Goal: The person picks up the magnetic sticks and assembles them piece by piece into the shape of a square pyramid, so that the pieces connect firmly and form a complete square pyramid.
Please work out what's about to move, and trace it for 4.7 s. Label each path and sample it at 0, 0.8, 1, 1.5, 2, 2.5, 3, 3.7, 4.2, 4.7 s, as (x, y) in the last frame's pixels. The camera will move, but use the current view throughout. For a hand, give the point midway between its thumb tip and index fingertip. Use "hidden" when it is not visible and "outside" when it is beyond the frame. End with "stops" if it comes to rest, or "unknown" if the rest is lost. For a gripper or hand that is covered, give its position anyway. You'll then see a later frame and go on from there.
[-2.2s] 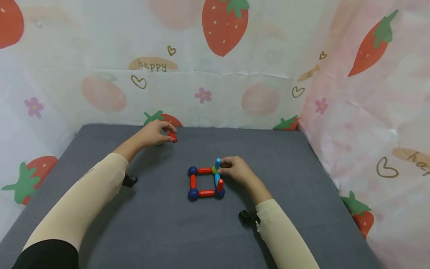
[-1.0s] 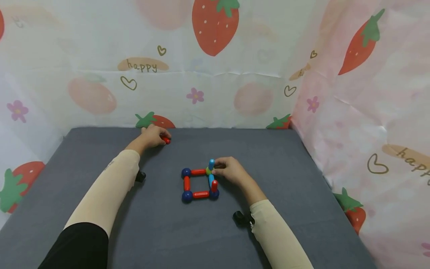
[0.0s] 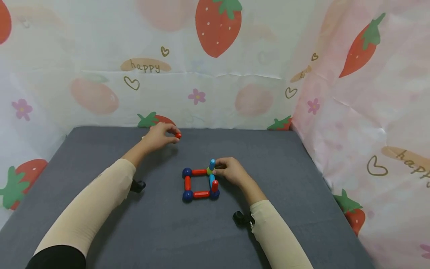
red magnetic stick: (178, 135) (176, 159) (178, 167) (187, 183) (188, 188) stops
left hand: (180, 138) (178, 157) (180, 165) (188, 179) (189, 184) (189, 184) (189, 184) (189, 184) (181, 175) (187, 166)
right hand: (209, 167) (209, 167) (209, 166) (209, 166) (209, 166) (208, 167) (214, 170) (214, 187) stops

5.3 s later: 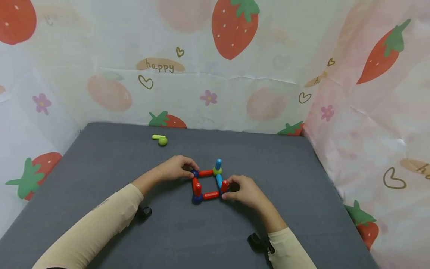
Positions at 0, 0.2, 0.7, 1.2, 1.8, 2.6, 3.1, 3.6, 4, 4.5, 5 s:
red magnetic stick: (198, 190) (201, 190) (209, 191) (217, 187) stops
light blue magnetic stick: (218, 164) (215, 161) (206, 159) (197, 160) stops
red magnetic stick: (224, 186) (225, 181) (224, 173) (220, 165) stops
left hand: (195, 171) (193, 172) (191, 178) (192, 185) (193, 187) (179, 169) (163, 142) (154, 133) (157, 133) (160, 136) (160, 136)
right hand: (220, 188) (221, 183) (219, 175) (216, 167) stops

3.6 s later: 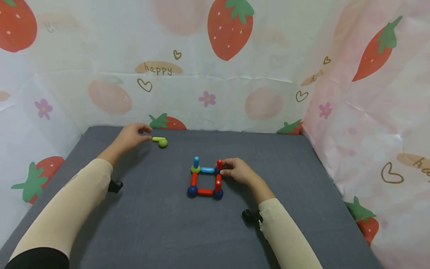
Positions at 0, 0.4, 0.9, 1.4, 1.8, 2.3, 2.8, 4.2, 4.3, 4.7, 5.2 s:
lime green magnetic stick: (159, 139) (159, 139) (159, 139) (159, 139) (156, 134) (156, 133) (164, 144) (188, 180) (188, 181) (190, 182) (194, 184)
left hand: (154, 135) (157, 135) (160, 138) (160, 138) (157, 134) (157, 134) (165, 145) (188, 176) (189, 178) (193, 179) (196, 181)

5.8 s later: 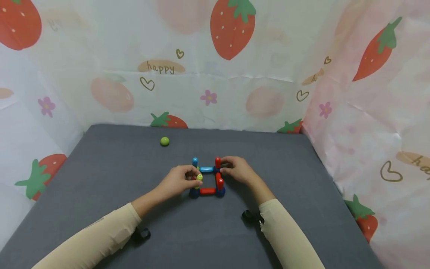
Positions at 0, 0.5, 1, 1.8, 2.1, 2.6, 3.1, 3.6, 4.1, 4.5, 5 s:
light blue magnetic stick: (196, 162) (196, 162) (196, 162) (196, 162) (196, 162) (196, 162) (196, 162) (196, 162) (196, 161) (200, 164) (202, 169)
left hand: (200, 177) (200, 178) (200, 177) (203, 179) (204, 178) (203, 178) (196, 173) (192, 162) (196, 161) (201, 164) (203, 168)
right hand: (216, 164) (221, 172) (215, 180) (209, 176) (209, 176) (209, 176) (215, 170) (218, 160) (213, 160) (212, 163) (210, 166)

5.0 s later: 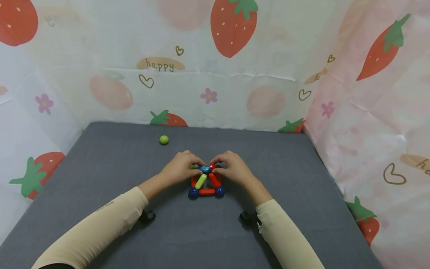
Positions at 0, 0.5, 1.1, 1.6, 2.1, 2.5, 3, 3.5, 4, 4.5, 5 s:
left hand: (203, 167) (203, 168) (203, 169) (202, 169) (202, 169) (202, 169) (194, 164) (178, 147) (166, 137) stops
right hand: (210, 166) (208, 168) (208, 168) (210, 168) (217, 172) (218, 180) (217, 186) stops

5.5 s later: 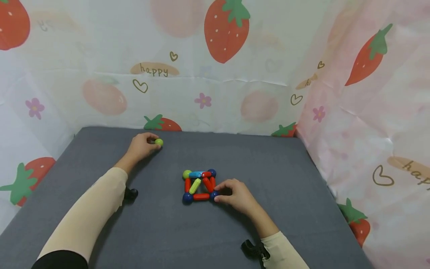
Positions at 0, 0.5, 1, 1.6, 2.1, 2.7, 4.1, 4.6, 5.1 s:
lime green magnetic ball: (159, 143) (167, 139) (180, 146) (192, 159) (200, 170) (202, 175) stops
left hand: (161, 141) (168, 139) (181, 146) (192, 159) (198, 168) (201, 173) (201, 172) (201, 172) (194, 172)

